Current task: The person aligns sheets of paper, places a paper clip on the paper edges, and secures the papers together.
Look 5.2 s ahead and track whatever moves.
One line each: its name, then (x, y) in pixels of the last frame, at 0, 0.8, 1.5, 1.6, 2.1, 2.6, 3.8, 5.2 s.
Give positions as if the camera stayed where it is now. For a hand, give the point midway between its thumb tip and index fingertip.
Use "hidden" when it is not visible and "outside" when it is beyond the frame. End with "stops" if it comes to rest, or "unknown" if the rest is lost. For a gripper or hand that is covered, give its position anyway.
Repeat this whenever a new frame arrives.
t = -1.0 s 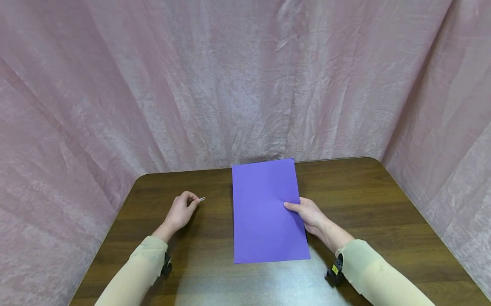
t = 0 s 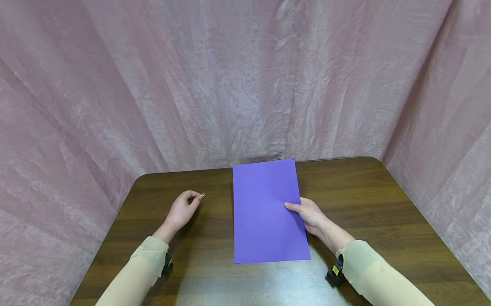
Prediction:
small metal paper clip: (203, 195) (204, 199) (207, 199) (207, 200) (207, 198) (208, 195) (210, 188) (210, 182)
left hand: (199, 197) (201, 199) (203, 199) (204, 198) (204, 198) (204, 197) (205, 188) (205, 184)

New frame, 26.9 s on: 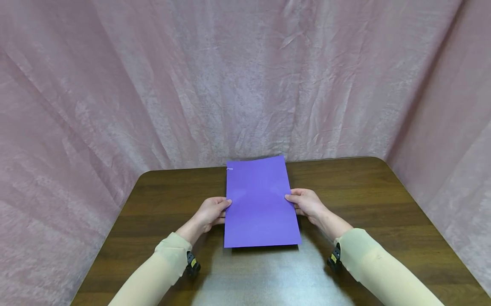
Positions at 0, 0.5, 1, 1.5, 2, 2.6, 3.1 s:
small metal paper clip: (230, 169) (231, 171) (232, 176) stops

